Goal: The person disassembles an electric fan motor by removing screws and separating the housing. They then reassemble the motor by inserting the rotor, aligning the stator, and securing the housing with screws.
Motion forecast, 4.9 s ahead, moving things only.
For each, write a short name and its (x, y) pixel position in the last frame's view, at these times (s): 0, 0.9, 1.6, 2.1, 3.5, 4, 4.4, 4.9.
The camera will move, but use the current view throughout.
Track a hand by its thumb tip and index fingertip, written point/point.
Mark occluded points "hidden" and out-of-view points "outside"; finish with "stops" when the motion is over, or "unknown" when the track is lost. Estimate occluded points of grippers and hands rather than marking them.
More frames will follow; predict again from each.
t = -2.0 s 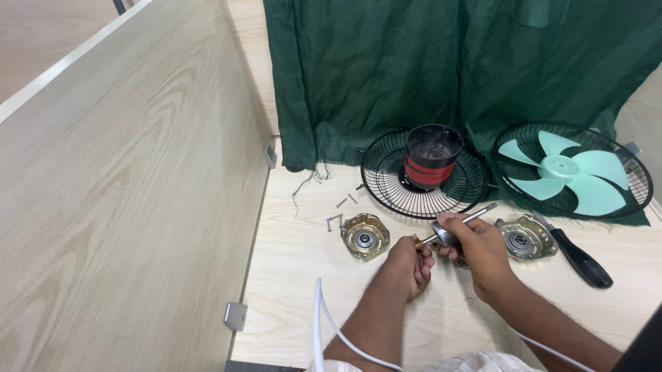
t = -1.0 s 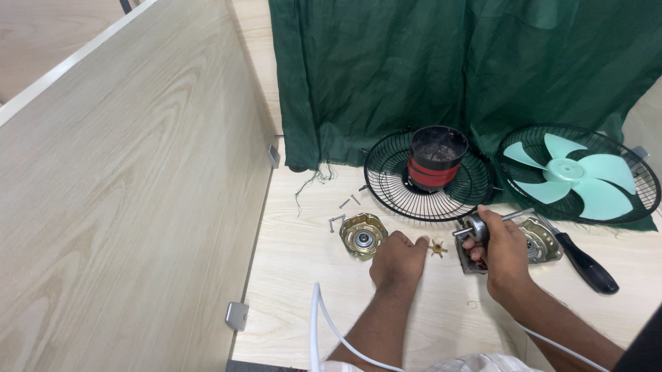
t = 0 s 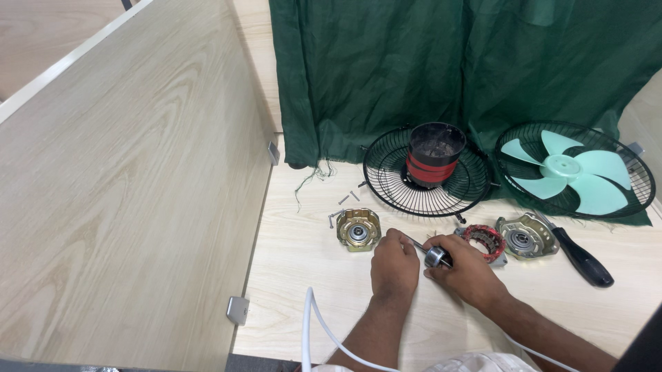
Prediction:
metal rotor with shaft: (435, 256) (432, 250) hidden hidden (367, 256) (372, 255) stops
stator with red windings: (482, 245) (476, 237) (491, 248) (495, 246) (506, 251) stops
silver motor housing cover: (525, 238) (525, 238) (525, 238) (525, 238) (524, 217) (426, 257) (443, 252) (439, 253)
gold motor housing cover: (358, 229) (358, 229) (358, 229) (358, 229) (334, 232) stops
left hand: (407, 244)/(403, 243) (435, 245)/(423, 247) (453, 251)/(452, 241) (414, 266)/(416, 255) (356, 255)/(349, 255) (365, 255)/(352, 252) (362, 255)/(354, 253) (382, 265)/(361, 257)
right hand: (425, 273)/(428, 248) (456, 240)/(459, 221) (477, 260)/(492, 229) (476, 257)/(497, 228) (540, 234)/(540, 244) (443, 258)/(438, 228) (460, 256)/(458, 228) (456, 257)/(455, 230)

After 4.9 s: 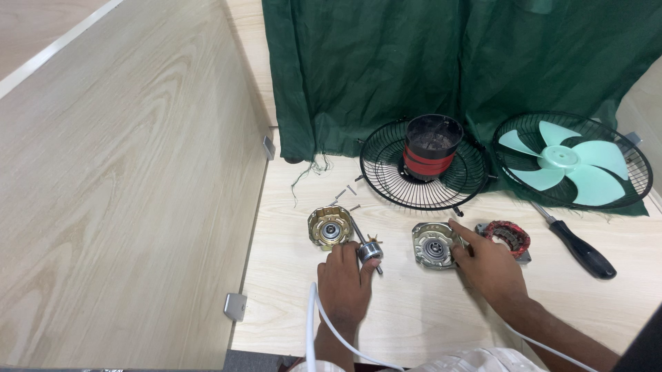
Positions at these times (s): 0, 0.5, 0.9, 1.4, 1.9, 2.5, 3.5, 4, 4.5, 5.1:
metal rotor with shaft: (369, 251) (370, 250) (424, 225) (448, 229) (448, 232) (450, 231) (455, 213) (449, 211) stops
brass star-shaped washer: (373, 240) (373, 240) (373, 240) (373, 240) (373, 240) (379, 239) (414, 214) (420, 217) (425, 218) (430, 214)
left hand: (379, 258)/(358, 250) (374, 255)/(363, 244) (431, 233)/(418, 221) (359, 248)/(353, 237) (362, 255)/(349, 235) (380, 242)/(371, 231) (423, 217)/(424, 210) (420, 219)/(427, 209) (428, 218)/(435, 211) (430, 216)/(436, 212)
right hand: (454, 249)/(452, 222) (447, 234)/(440, 225) (441, 217)/(423, 225) (451, 218)/(441, 221) (454, 219)/(443, 228) (454, 222)/(444, 222) (463, 219)/(458, 206) (449, 217)/(451, 197) (450, 215)/(451, 195) (459, 222)/(452, 199)

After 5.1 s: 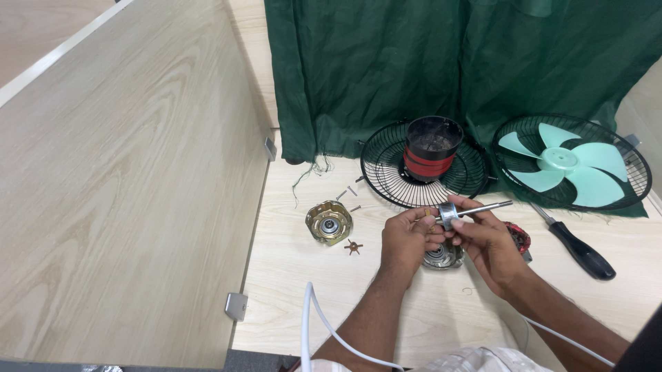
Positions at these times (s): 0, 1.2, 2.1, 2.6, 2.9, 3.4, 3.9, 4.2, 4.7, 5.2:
metal rotor with shaft: (448, 215) (447, 216) (458, 209) (460, 212) (456, 213) (456, 214) (468, 215) (464, 220) (449, 227) (455, 225)
brass star-shaped washer: (429, 215) (435, 214) (447, 207) (448, 211) (445, 213) (445, 213) (464, 221) (462, 227) stops
brass star-shaped washer: (354, 247) (354, 247) (354, 247) (354, 247) (354, 247) (355, 246) (362, 247) (374, 233) (387, 211) (391, 211)
left hand: (429, 218)/(435, 214) (433, 214)/(431, 208) (445, 223)/(442, 222) (443, 215)/(442, 213) (434, 216)/(428, 219) (362, 252)/(353, 239) (371, 246)/(364, 243) (378, 232)/(375, 230) (375, 213)/(384, 198) (385, 210)/(390, 200)
right hand: (458, 224)/(451, 201) (452, 215)/(452, 200) (467, 201)/(455, 194) (467, 202)/(464, 203) (464, 205)/(459, 205) (464, 210)/(463, 209) (478, 202)/(458, 213) (468, 205)/(449, 210) (441, 228)/(444, 210) (439, 239)/(439, 213)

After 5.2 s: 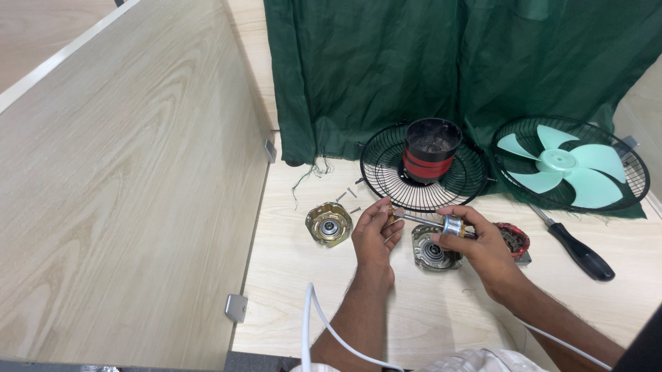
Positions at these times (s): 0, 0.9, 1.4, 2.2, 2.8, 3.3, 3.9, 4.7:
metal rotor with shaft: (453, 226) (454, 224) (448, 226) (445, 218) (447, 213) (446, 214) (448, 212) (450, 221)
brass star-shaped washer: (390, 212) (404, 209) (405, 204) (416, 210) (433, 210) (442, 207) (446, 204) hidden
left hand: (384, 211)/(389, 201) (401, 208)/(405, 203) (400, 205)/(405, 203) (415, 212)/(418, 213) (428, 210)/(436, 214) (432, 207)/(443, 204) (435, 202)/(439, 203) (440, 211)/(440, 205)
right hand: (437, 240)/(438, 214) (438, 234)/(443, 211) (444, 233)/(451, 205) (445, 227)/(443, 208) (448, 222)/(446, 205) (454, 215)/(442, 209) (463, 204)/(450, 209) (440, 234)/(447, 211)

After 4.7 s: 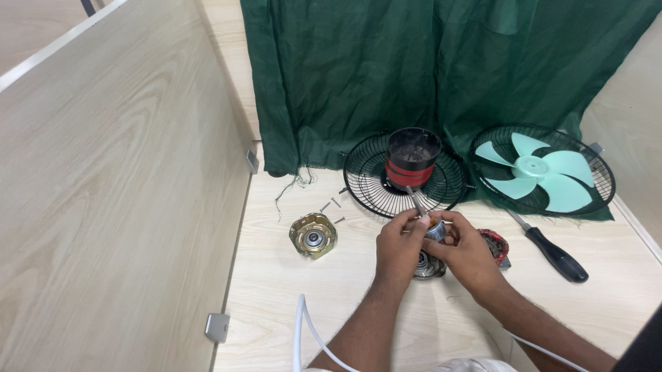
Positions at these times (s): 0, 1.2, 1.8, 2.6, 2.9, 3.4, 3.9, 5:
metal rotor with shaft: (434, 229) (501, 233) (463, 242) (426, 247) (425, 249) (423, 250) (429, 247) (446, 236)
stator with red windings: (492, 248) (475, 251) (449, 265) (420, 255) (420, 254) (419, 254) (427, 249) (441, 238)
silver motor housing cover: (426, 262) (384, 241) (356, 237) stops
brass star-shaped washer: hidden (504, 232) (469, 241) (430, 244) (430, 244) (431, 245) (431, 245) hidden
left hand: (425, 220)/(425, 214) (380, 238)/(371, 215) (422, 280)/(425, 244) (436, 286)/(409, 238) (436, 284)/(411, 235) (434, 281)/(409, 236) (434, 270)/(414, 230) (351, 249)/(342, 254)
right hand: (425, 242)/(432, 219) (480, 223)/(506, 223) (445, 240)/(465, 234) (418, 264)/(431, 238) (424, 253)/(427, 246) (420, 250)/(426, 245) (414, 259)/(431, 239) (446, 237)/(451, 235)

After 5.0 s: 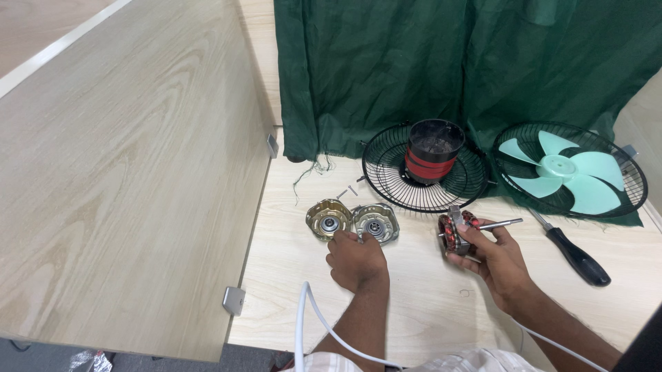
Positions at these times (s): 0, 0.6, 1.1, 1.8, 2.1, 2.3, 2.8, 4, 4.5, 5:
metal rotor with shaft: (463, 229) (463, 226) (459, 226) (471, 221) (469, 224) (472, 225) (470, 224) (465, 217) (448, 210) (452, 212)
stator with red windings: (458, 230) (457, 226) (454, 224) (466, 221) (463, 223) (466, 226) (465, 226) (460, 218) (440, 214) (444, 214)
silver motor housing cover: (374, 224) (406, 228) (390, 225) stops
left hand: (366, 235)/(356, 240) (419, 222)/(406, 213) (439, 229)/(434, 231) (446, 228)/(444, 227) (446, 231)/(443, 228) (450, 236)/(446, 232) (448, 232)/(446, 229) (440, 226)/(441, 222) (421, 229)/(429, 215) (423, 224)/(427, 210)
right hand: (464, 230)/(468, 229) (473, 220)/(460, 222) (468, 220)/(468, 220) (475, 218)/(472, 224) (469, 221)/(470, 219) (465, 217)/(463, 218) (466, 216)/(462, 219) (463, 216)/(469, 202) (460, 210)/(457, 204) (465, 206)/(461, 204)

